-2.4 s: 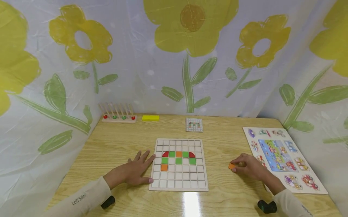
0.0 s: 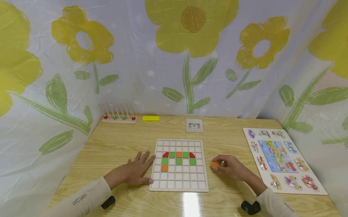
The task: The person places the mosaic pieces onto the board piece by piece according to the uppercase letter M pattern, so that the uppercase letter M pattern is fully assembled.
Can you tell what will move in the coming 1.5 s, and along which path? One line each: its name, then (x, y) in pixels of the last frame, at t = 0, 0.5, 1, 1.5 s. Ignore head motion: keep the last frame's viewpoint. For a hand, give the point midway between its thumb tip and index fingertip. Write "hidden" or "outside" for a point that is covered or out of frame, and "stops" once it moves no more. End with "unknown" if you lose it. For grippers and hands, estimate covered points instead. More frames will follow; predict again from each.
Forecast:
orange square mosaic piece: (214, 165) (209, 165) (204, 167) (199, 167)
right hand: (208, 164) (204, 164) (199, 166) (194, 166)

